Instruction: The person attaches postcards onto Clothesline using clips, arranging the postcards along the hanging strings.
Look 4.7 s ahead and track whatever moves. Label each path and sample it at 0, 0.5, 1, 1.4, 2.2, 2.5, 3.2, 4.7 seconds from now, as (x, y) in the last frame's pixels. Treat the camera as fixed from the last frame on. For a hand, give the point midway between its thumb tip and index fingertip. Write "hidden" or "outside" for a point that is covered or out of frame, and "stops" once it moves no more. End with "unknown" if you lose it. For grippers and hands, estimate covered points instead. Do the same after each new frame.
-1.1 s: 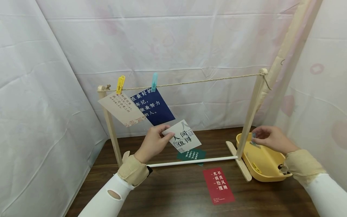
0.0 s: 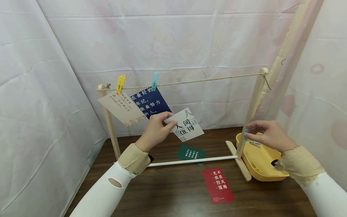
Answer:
white postcard with black characters: (184, 125) (185, 120) (186, 116) (186, 114) (186, 108) (186, 107) (185, 105) (184, 104)
light blue clip: (246, 133) (237, 129) (231, 124) (228, 120) (220, 109) (217, 105) (214, 97) (198, 80)
left hand: (176, 121) (178, 115) (178, 111) (178, 108) (178, 101) (178, 99) (177, 96) (177, 96)
right hand: (246, 134) (238, 130) (232, 124) (230, 119) (222, 109) (219, 104) (216, 97) (201, 79)

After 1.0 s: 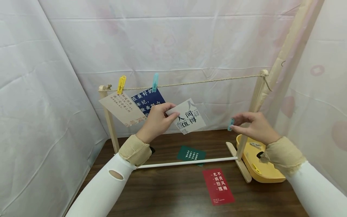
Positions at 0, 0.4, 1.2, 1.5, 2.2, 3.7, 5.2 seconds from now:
white postcard with black characters: (186, 117) (186, 115) (186, 109) (186, 108) (185, 106) stops
light blue clip: (231, 125) (228, 121) (220, 110) (217, 106) (214, 99) (199, 81) (191, 79)
left hand: (179, 112) (178, 109) (179, 102) (179, 100) (178, 97) stops
right hand: (232, 125) (230, 121) (222, 111) (220, 106) (216, 98) (202, 80) (194, 71)

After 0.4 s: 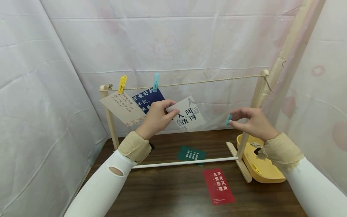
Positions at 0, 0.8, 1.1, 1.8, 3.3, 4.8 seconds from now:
white postcard with black characters: (187, 115) (187, 109) (187, 108) (186, 106) stops
light blue clip: (229, 121) (221, 110) (218, 106) (215, 99) (199, 81) (192, 79)
left hand: (179, 109) (179, 102) (179, 100) (178, 97) stops
right hand: (231, 120) (223, 111) (220, 106) (217, 98) (202, 80) (195, 71)

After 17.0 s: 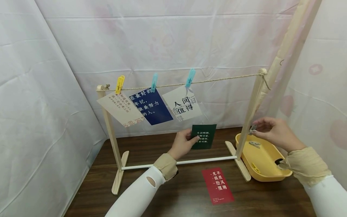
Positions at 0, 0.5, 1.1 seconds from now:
dark green postcard: (203, 137) (207, 134) (210, 126)
gray clip: (252, 130) (249, 128) (247, 123)
left hand: (200, 136) (204, 133) (207, 126)
right hand: (254, 130) (252, 129) (250, 124)

